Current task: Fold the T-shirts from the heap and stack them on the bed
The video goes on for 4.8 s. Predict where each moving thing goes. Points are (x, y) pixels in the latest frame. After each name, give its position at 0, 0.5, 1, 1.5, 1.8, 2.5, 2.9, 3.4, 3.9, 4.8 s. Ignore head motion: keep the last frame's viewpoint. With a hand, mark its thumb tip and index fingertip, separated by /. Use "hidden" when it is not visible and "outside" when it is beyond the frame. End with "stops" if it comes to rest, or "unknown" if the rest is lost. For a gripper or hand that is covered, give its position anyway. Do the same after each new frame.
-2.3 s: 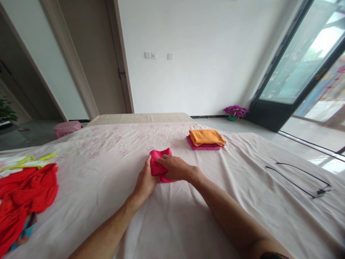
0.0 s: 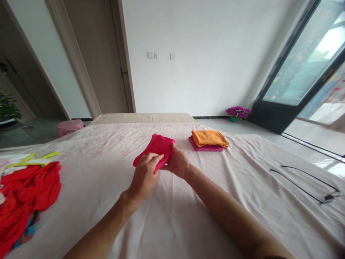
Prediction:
hot pink T-shirt: (156, 150) (161, 161) (161, 166) (160, 167) (159, 168) (159, 167) (159, 168) (156, 165) (158, 160) (210, 132)
left hand: (154, 169)/(165, 155) (166, 176)/(171, 170) (164, 176)/(164, 162) (155, 165)/(153, 157) (155, 166)/(151, 157) (155, 165)/(150, 160) (153, 165)/(149, 161) (152, 160)/(149, 159) (152, 158)/(149, 157) (151, 161)/(147, 157)
right hand: (172, 144)/(160, 149) (175, 153)/(174, 144) (165, 165)/(161, 161) (165, 161)/(162, 154) (166, 160)/(163, 154) (165, 160)/(162, 154) (165, 160)/(162, 153) (165, 155)/(170, 144) (163, 154)/(162, 153) (213, 134)/(215, 131)

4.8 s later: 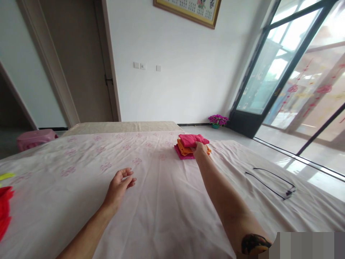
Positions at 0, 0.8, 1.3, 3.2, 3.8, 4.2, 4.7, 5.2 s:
pale pink T-shirt with black print: hidden outside outside (81, 196) (97, 195) (97, 193) (84, 167) (100, 181)
left hand: (134, 175)/(130, 171) (133, 176)/(132, 172) (128, 180)/(129, 174) (69, 190)/(69, 188) (102, 187)/(106, 180) (113, 214)/(121, 198) (55, 154)/(72, 150) (104, 184)/(105, 178)
right hand: (196, 142)/(198, 139) (185, 148)/(187, 141) (158, 171)/(157, 165) (159, 172)/(157, 166) (159, 172)/(157, 166) (159, 172)/(156, 167) (159, 172)/(156, 167) (157, 175)/(153, 168)

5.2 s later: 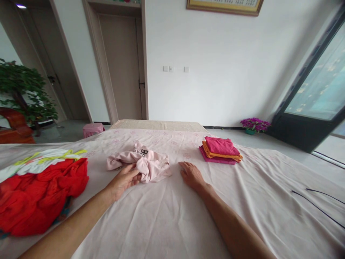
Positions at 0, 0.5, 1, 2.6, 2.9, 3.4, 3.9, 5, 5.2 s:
pale pink T-shirt with black print: (141, 164) (143, 165) (156, 168) (154, 123) (150, 159) (148, 165) (150, 166) stops
left hand: (142, 168)/(141, 164) (150, 175)/(151, 173) (129, 164)/(128, 160) (106, 111)/(105, 107) (112, 178)/(118, 175) (99, 197)/(106, 196) (137, 168)/(138, 163) (130, 175)/(132, 166) (130, 176)/(132, 166)
right hand: (182, 171)/(178, 164) (172, 178)/(167, 172) (201, 157)/(200, 155) (191, 119)/(195, 117) (188, 170)/(184, 165) (195, 188)/(187, 189) (180, 153)/(182, 153) (193, 161)/(193, 161) (193, 162)/(194, 161)

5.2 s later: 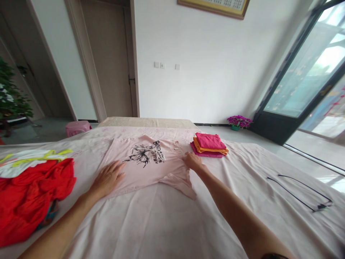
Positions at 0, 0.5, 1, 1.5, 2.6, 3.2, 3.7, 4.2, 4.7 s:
left hand: (122, 174)/(124, 164) (122, 174)/(123, 165) (115, 180)/(118, 168) (110, 186)/(115, 173) (110, 185)/(115, 173) (110, 185)/(115, 173) (110, 185)/(115, 173) (110, 185)/(115, 173) (175, 188)/(177, 175)
right hand: (184, 157)/(185, 156) (183, 158)/(183, 154) (184, 172)/(184, 163) (185, 171)/(184, 164) (186, 171)/(185, 164) (186, 171)/(185, 164) (186, 171)/(184, 164) (188, 171)/(186, 165) (185, 157)/(186, 154)

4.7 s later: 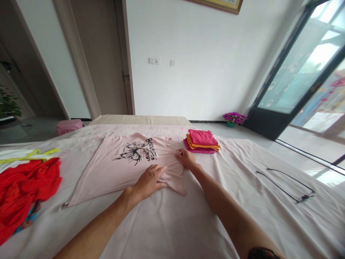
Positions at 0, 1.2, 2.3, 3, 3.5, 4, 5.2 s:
pale pink T-shirt with black print: (132, 162) (133, 161) (138, 151) (133, 159) (132, 162) stops
left hand: (165, 184)/(168, 172) (67, 206)/(82, 198) unknown
right hand: (177, 154)/(178, 151) (190, 198)/(177, 198) (174, 144)/(173, 142) (185, 168)/(179, 161) (179, 167)/(176, 159) (181, 168)/(178, 159) (167, 178)/(164, 164)

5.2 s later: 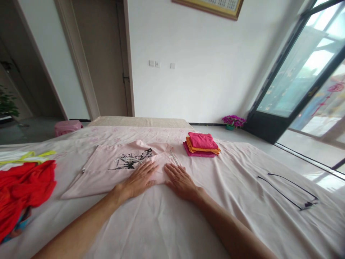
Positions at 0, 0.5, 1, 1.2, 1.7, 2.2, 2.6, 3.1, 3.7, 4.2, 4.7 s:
left hand: (156, 181)/(159, 167) (100, 174)/(101, 166) (84, 171)/(81, 170) (82, 170)/(79, 169) (90, 171)/(90, 165) (101, 174)/(102, 167) (104, 179)/(105, 168) (94, 193)/(99, 185) (72, 196)/(82, 198) (154, 202)/(162, 186) (161, 210)/(168, 189)
right hand: (166, 182)/(163, 168) (168, 180)/(165, 168) (171, 175)/(170, 167) (171, 175)/(170, 167) (176, 171)/(176, 164) (174, 172)/(173, 166) (177, 166)/(176, 162) (179, 181)/(173, 178) (184, 179)/(177, 181) (169, 157)/(172, 161) (164, 157)/(168, 158)

